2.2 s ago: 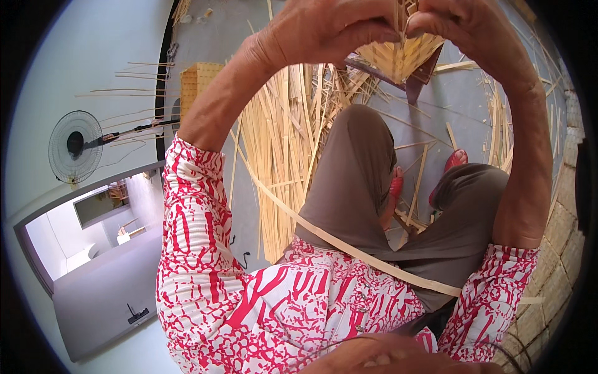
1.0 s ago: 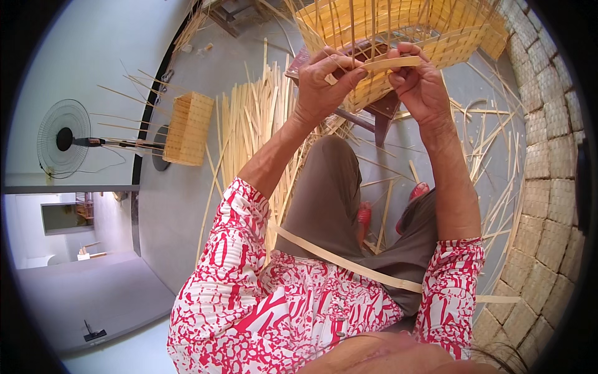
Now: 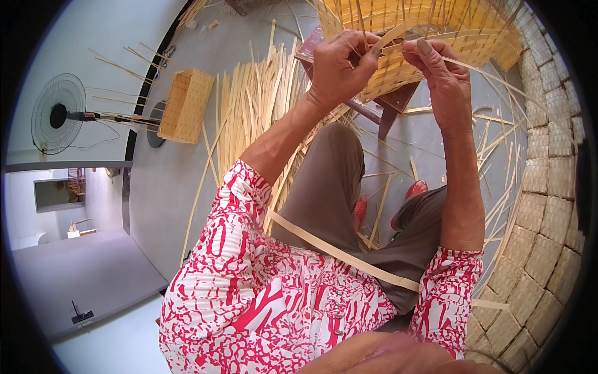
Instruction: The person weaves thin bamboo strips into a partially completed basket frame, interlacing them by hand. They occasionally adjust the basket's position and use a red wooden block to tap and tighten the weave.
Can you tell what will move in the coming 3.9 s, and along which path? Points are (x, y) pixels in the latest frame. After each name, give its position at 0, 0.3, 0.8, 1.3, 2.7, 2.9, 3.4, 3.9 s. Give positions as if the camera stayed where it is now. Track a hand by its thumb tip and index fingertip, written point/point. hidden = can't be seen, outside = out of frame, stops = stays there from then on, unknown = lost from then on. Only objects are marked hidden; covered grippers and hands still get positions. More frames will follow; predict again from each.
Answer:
tall woven bamboo basket: (411, 42) (410, 40) (420, 45) (421, 50) (402, 47) (404, 54) (410, 65) (396, 53)
thin bamboo weaving strip: (435, 57) (435, 55) (409, 38) (400, 45) (398, 43) (407, 44) (443, 59) (417, 40)
left hand: (376, 49)/(376, 44) (380, 52)/(380, 46) (378, 55)/(378, 47) (373, 56)/(376, 51) (327, 30)/(327, 29) (320, 28)/(319, 20) (300, 9)/(288, 2) outside
right hand: (423, 44)/(414, 46) (423, 48)/(414, 44) (417, 39)/(423, 47) (419, 37)/(423, 47) (444, 66)/(441, 59) (453, 73)/(445, 52) (501, 91)/(502, 86) (488, 68)/(479, 62)

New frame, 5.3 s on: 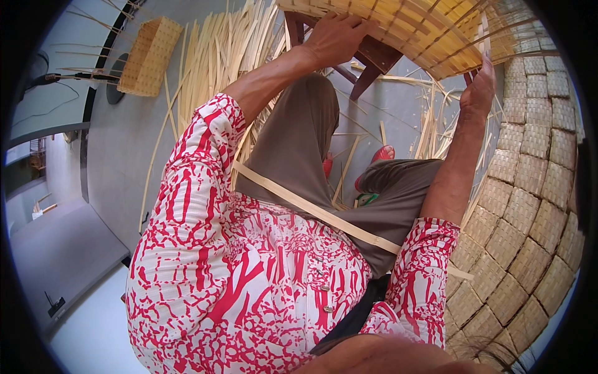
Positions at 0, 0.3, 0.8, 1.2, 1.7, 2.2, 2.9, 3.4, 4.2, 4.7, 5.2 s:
tall woven bamboo basket: (411, 23) (426, 30) (423, 31) (389, 5) (382, 0) (241, 28) outside outside stops
thin bamboo weaving strip: (448, 26) (447, 28) (444, 24) (423, 11) (403, 11) hidden hidden hidden hidden hidden hidden
left hand: (357, 37)/(376, 25) (360, 34)/(373, 20) (354, 47)/(373, 35) outside outside (176, 98)/(188, 87) (294, 312)/(347, 317) (263, 361)/(254, 349) outside (183, 360)/(215, 361) outside
right hand: (486, 53)/(480, 48) (486, 54)/(480, 49) (487, 54)/(481, 50) (493, 67)/(486, 61) (490, 70)/(483, 62) (461, 65)/(459, 52) (431, 90)/(423, 83) (429, 247)/(421, 247) (370, 282)/(365, 271) (372, 284)/(363, 281) (373, 278)/(366, 272)

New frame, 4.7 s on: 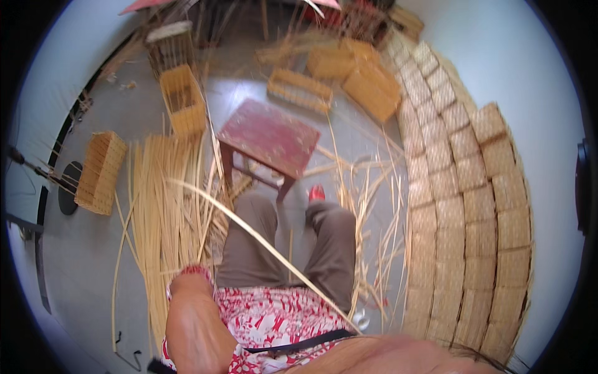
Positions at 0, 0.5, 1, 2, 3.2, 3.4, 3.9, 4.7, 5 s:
shallow basket frame with lattice base: (300, 91) (300, 91) (300, 91) (300, 91) (326, 104) (306, 113) (263, 132) (253, 143) (267, 137)
long bamboo strip: (262, 241) (262, 241) (265, 260) (212, 211) (230, 228) (249, 228) (248, 226) (260, 240) (260, 240)
left hand: outside outside (297, 299)/(306, 281) (313, 252)/(314, 246) (307, 281)/(302, 279) (305, 283)/(302, 278) (315, 220)/(316, 203) (231, 182)/(244, 170) (210, 148)/(220, 139)
right hand: (350, 335)/(342, 337) (349, 331)/(341, 330) (400, 254)/(395, 252) (329, 93)/(337, 88) (403, 6)/(395, 9) outside (160, 115)/(162, 113) (323, 177)/(319, 171) (316, 162)/(327, 143)

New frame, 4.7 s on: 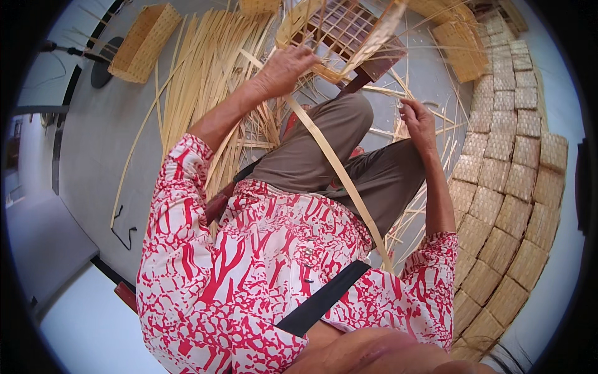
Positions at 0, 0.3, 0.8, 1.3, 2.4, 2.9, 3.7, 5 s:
shallow basket frame with lattice base: (341, 36) (357, 36) (352, 39) (355, 37) (337, 40) (337, 40) (357, 38) (349, 40)
long bamboo strip: (332, 159) (332, 159) (332, 159) (332, 159) (304, 141) (359, 92) (361, 61) (367, 63)
left hand: (296, 69)/(317, 61) (281, 26)/(296, 19) (279, 15)/(282, 4) (354, 57)/(362, 47) (300, 115)/(288, 104) (343, 82)/(328, 72) (316, 32)/(309, 3) (366, 64)/(374, 48)
right hand: (401, 105)/(398, 96) (399, 85)/(415, 71) (406, 77)/(417, 75) (406, 59)/(403, 61) (344, 159)/(333, 161) (448, 160)/(443, 162) (400, 90)/(396, 87) (371, 61)/(370, 59)

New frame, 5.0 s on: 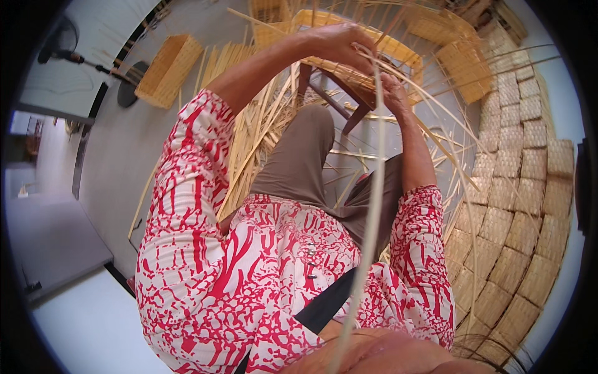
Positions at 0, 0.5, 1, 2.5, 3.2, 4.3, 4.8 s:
shallow basket frame with lattice base: (360, 54) (375, 64) (374, 61) (347, 38) (349, 37) (389, 59) (389, 59)
long bamboo strip: (378, 82) (394, 90) (391, 91) hidden (453, 88) (397, 58) (387, 60)
left hand: (376, 77)/(383, 63) (423, 59)/(424, 19) (431, 83)/(437, 69) (406, 74)/(406, 72) (413, 83)/(418, 81) outside (305, 7)/(310, 0)
right hand: (383, 83)/(381, 81) (385, 85)/(385, 85) (376, 78)/(375, 77) (534, 193)/(536, 177) (466, 111)/(455, 90) (451, 115)/(446, 104) (445, 121)/(436, 103)

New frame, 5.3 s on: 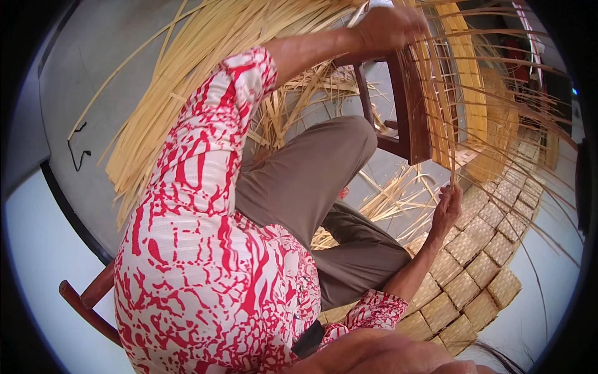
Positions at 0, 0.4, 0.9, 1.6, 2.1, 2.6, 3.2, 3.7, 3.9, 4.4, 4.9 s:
shallow basket frame with lattice base: (448, 84) (448, 84) (448, 84) (448, 84) (448, 84) (448, 84) (435, 145) (421, 153) (426, 160) (428, 137) (447, 109)
long bamboo strip: (443, 108) (448, 138) (445, 131) (440, 156) (436, 161) (435, 156) (438, 152) (423, 157) (426, 167) (430, 150) (435, 141)
left hand: (421, 38)/(431, 32) (423, 60)/(430, 61) (427, 66)/(439, 64) unknown
right hand: (450, 188)/(451, 179) (452, 187)/(451, 178) (446, 181)/(447, 173) (441, 180)/(440, 173) (436, 173)/(438, 165) (432, 158)/(432, 154) (437, 161)/(436, 162) (431, 163)/(435, 173) (432, 171)/(437, 183) (433, 155)/(434, 162) (441, 154)/(441, 145)

